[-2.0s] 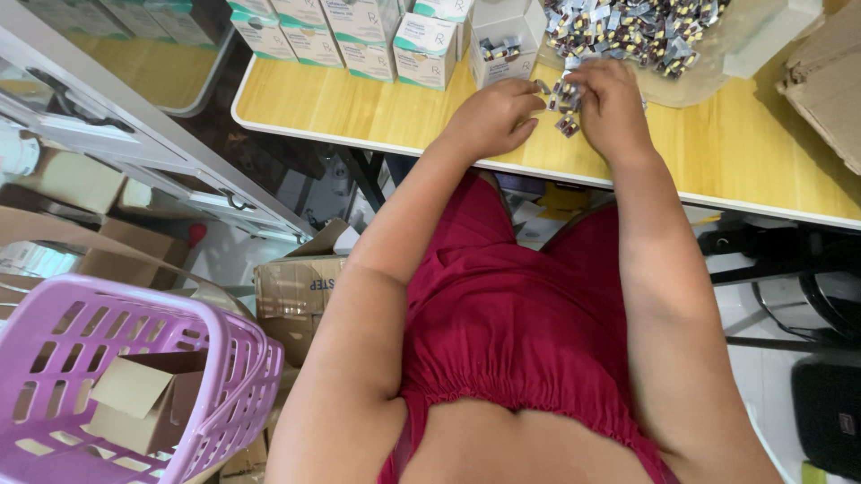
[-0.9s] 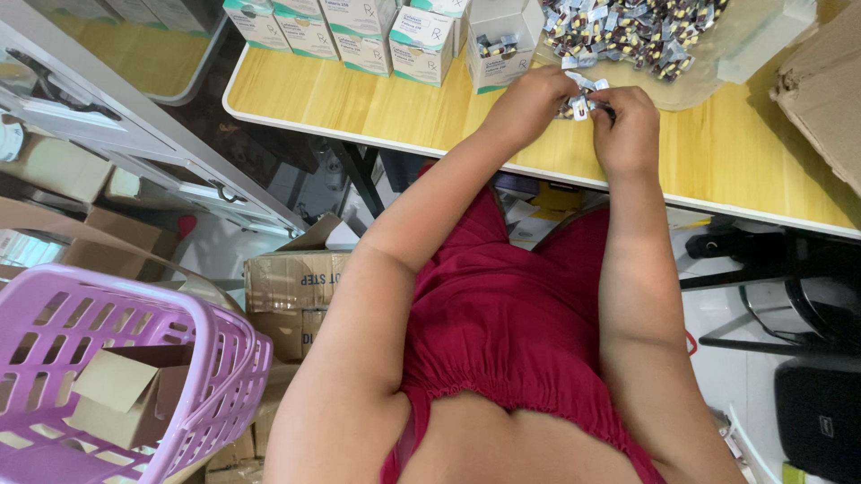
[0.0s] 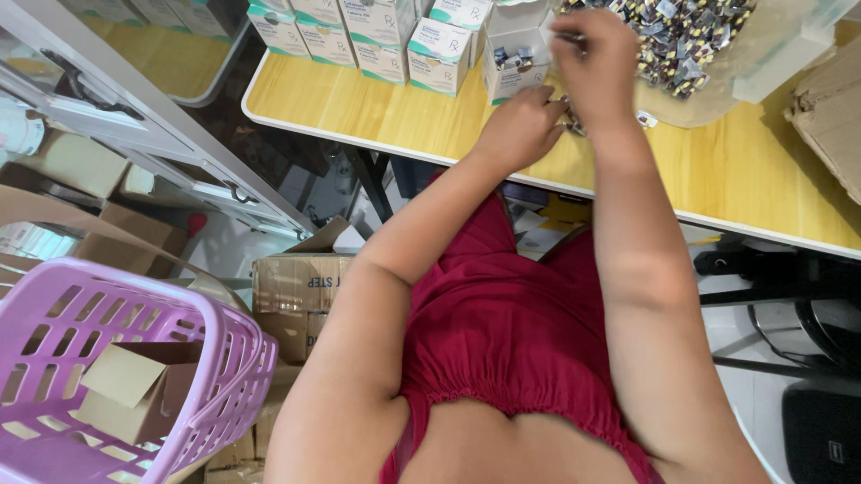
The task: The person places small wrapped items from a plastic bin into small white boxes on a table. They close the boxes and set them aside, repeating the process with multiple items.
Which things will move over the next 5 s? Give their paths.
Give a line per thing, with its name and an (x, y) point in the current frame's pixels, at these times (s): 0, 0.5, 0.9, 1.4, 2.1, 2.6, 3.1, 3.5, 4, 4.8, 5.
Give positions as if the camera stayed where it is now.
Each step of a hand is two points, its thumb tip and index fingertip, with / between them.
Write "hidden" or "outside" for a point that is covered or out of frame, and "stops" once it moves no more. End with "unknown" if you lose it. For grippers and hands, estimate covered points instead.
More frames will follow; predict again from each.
bunch of small foil-wrapped capsules: (572, 117) (582, 113) (582, 116) (577, 110) (576, 111) (569, 111) (560, 98) (557, 109) (574, 120) stops
left hand: (557, 125)/(561, 108) (558, 131)/(557, 104) (569, 137)/(568, 108) (561, 132)/(570, 105) (559, 131)/(567, 120) (557, 119)/(569, 106) (524, 43)/(529, 36) (541, 103)/(541, 87) (546, 122)/(548, 113) (547, 126)/(549, 122) (548, 127)/(554, 113)
right hand: (560, 46)/(559, 26) (588, 45)/(590, 32) (606, 108)/(597, 98) (577, 134)/(592, 97) (566, 39)/(566, 26) (572, 31)/(566, 18) (553, 103)/(560, 81) (548, 113)/(549, 99) (564, 73)/(560, 64) (601, 107)/(617, 92) (562, 143)/(600, 103)

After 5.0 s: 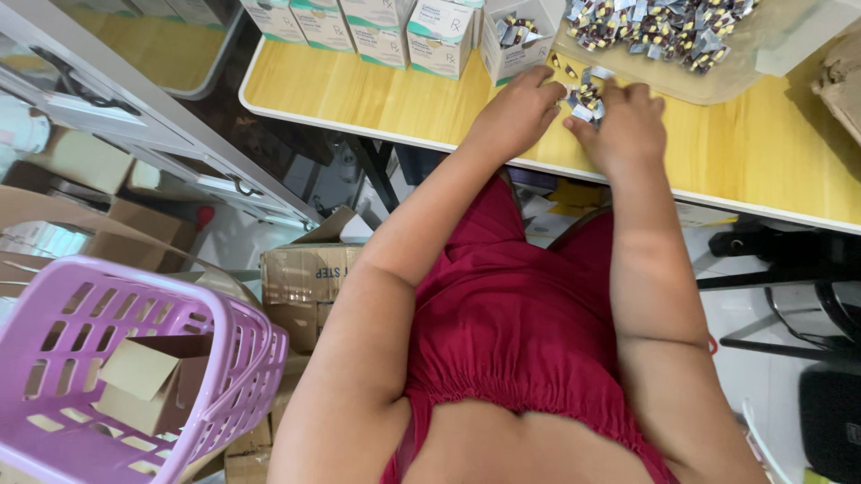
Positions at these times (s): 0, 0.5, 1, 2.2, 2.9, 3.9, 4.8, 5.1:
bunch of small foil-wrapped capsules: (585, 97) (577, 96) (578, 101) hidden (559, 88) (582, 94) (585, 91) (586, 88)
left hand: (554, 109)/(561, 94) (553, 112)/(555, 102) (554, 111)/(554, 102) (536, 110)/(545, 104) (530, 47)/(543, 33) (584, 122)/(574, 73) (556, 59)/(570, 37) (521, 11)/(529, 6)
right hand: (569, 126)/(609, 82) (581, 95)/(589, 85) (579, 97)/(588, 85) (518, 18)/outside (586, 31)/(580, 26) (590, 67)/(584, 64) (571, 94)/(574, 84) (573, 86)/(576, 79)

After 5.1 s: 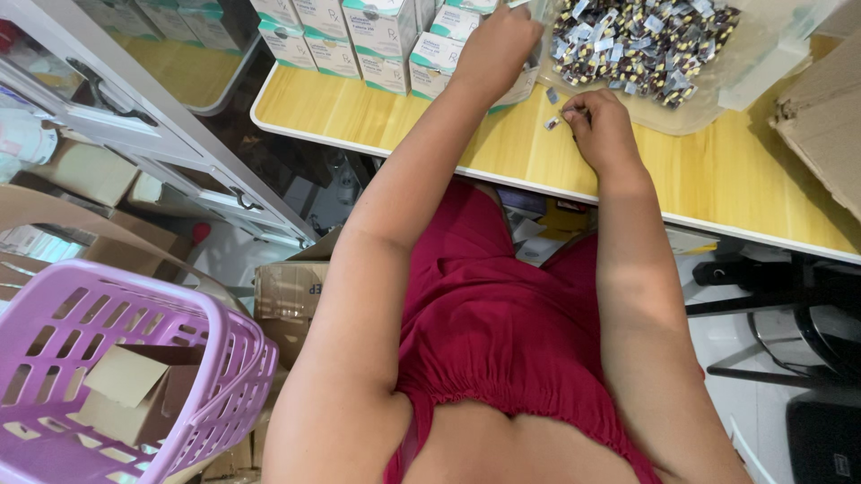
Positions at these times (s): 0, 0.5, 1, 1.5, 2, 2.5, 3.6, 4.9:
small white medicine box: (522, 70) (514, 54) (508, 53) (515, 56) (507, 62) (507, 62) (507, 62) (523, 59)
bunch of small foil-wrapped capsules: (579, 116) (575, 88) (563, 48) hidden hidden hidden hidden hidden
left hand: (520, 45)/(527, 42) (519, 91)/(518, 71) (512, 95)/(514, 87) (517, 99)/(519, 91) (537, 120)/(539, 110) (544, 143)/(552, 130) (542, 139)/(545, 136) (499, 69)/(515, 48)
right hand: (567, 114)/(570, 108) (564, 85)/(566, 78) (548, 44)/(547, 30) (551, 120)/(551, 98) (558, 136)/(548, 116) (559, 138)/(554, 124) (559, 43)/(550, 36) (566, 103)/(568, 100)

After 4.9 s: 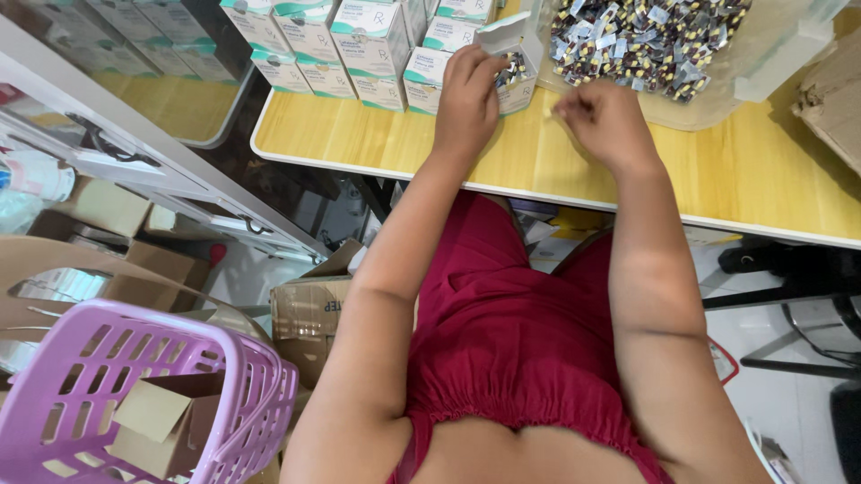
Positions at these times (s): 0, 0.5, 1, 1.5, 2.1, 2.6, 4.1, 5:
handful of small foil-wrapped capsules: hidden (590, 38) (583, 66) (569, 115) (567, 134) (583, 131) (546, 134) (554, 131)
left hand: (488, 82)/(502, 61) (490, 95)/(497, 85) (507, 110)/(513, 102) (532, 136)/(540, 131) (541, 160)/(549, 123) (569, 146)/(569, 116) (534, 150)/(538, 138) (512, 100)/(515, 93)
right hand: (560, 109)/(562, 106) (579, 42)/(589, 20) (572, 73)/(585, 62) (559, 113)/(570, 104) (603, 94)/(584, 86) (615, 102)/(594, 100) (557, 117)/(554, 110) (562, 72)/(560, 66)

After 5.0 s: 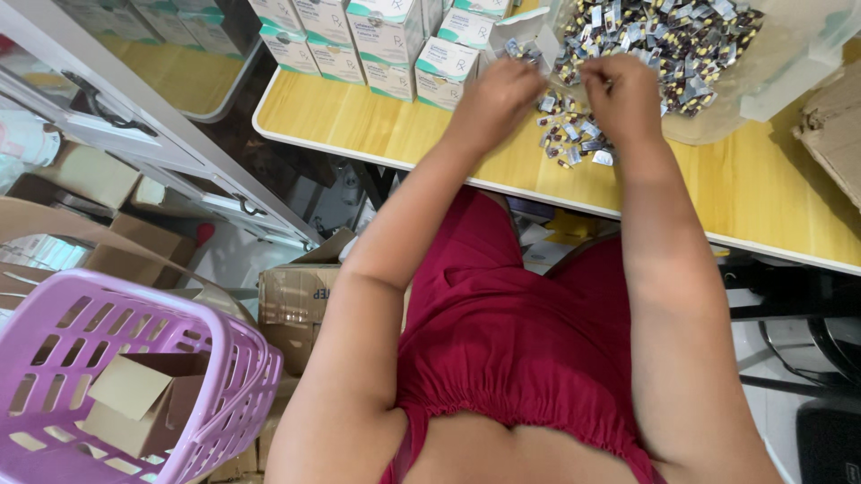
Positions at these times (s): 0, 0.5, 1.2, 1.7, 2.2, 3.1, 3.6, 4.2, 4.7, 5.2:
small white medicine box: (522, 48) (537, 63) (528, 66) stops
handful of small foil-wrapped capsules: (573, 132) (569, 135) (572, 137) (572, 137) (572, 137) (592, 137) (580, 132) (580, 126) (592, 151) (592, 151)
left hand: (533, 96)/(537, 89) (518, 63)/(525, 50) (510, 86)/(515, 71) (503, 84)/(508, 70) (505, 86)/(510, 74) (565, 160)/(571, 141) (563, 147)/(565, 139) (567, 133)/(568, 123) (546, 43)/(550, 36) (526, 93)/(507, 54)
right hand: (584, 72)/(583, 66) (552, 125)/(560, 110) (550, 53)/(549, 37) (551, 60)/(529, 55) (554, 60)/(528, 55) (601, 162)/(605, 128) (576, 72)/(577, 56) (593, 35)/(599, 34) (589, 47)/(591, 46) (544, 85)/(546, 59)

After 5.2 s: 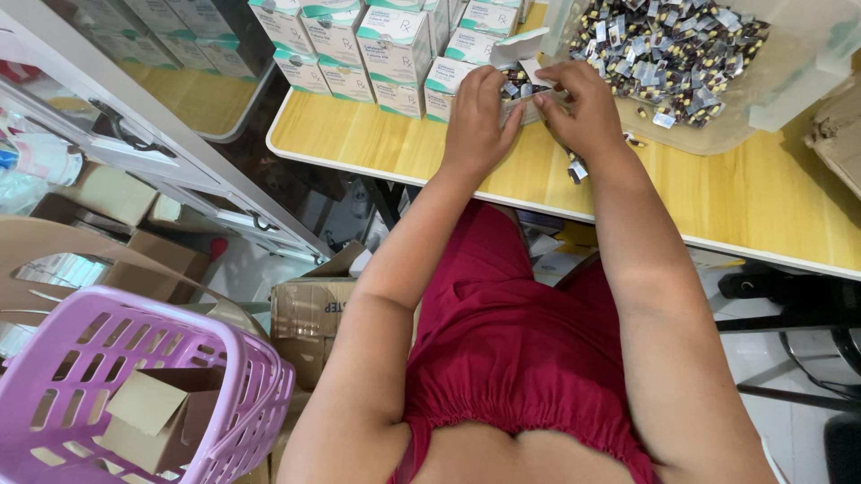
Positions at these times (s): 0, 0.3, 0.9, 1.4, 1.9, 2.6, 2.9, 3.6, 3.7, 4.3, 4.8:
left hand: (522, 108)/(501, 72) (525, 111)/(498, 66) (519, 117)/(511, 76) (517, 118)/(505, 78) (517, 118)/(514, 84) (521, 122)/(529, 89) (522, 128)/(527, 97) (523, 131)/(529, 92) (524, 131)/(527, 91) (510, 115)/(509, 88) (510, 111)/(511, 97)
right hand: (539, 100)/(540, 75) (539, 104)/(557, 59) (529, 112)/(561, 38) (530, 114)/(562, 47) (529, 112)/(548, 57) (541, 102)/(549, 64) (543, 107)/(543, 77) (545, 96)/(566, 34) (542, 93)/(567, 35) (535, 94)/(531, 84) (525, 111)/(527, 91)

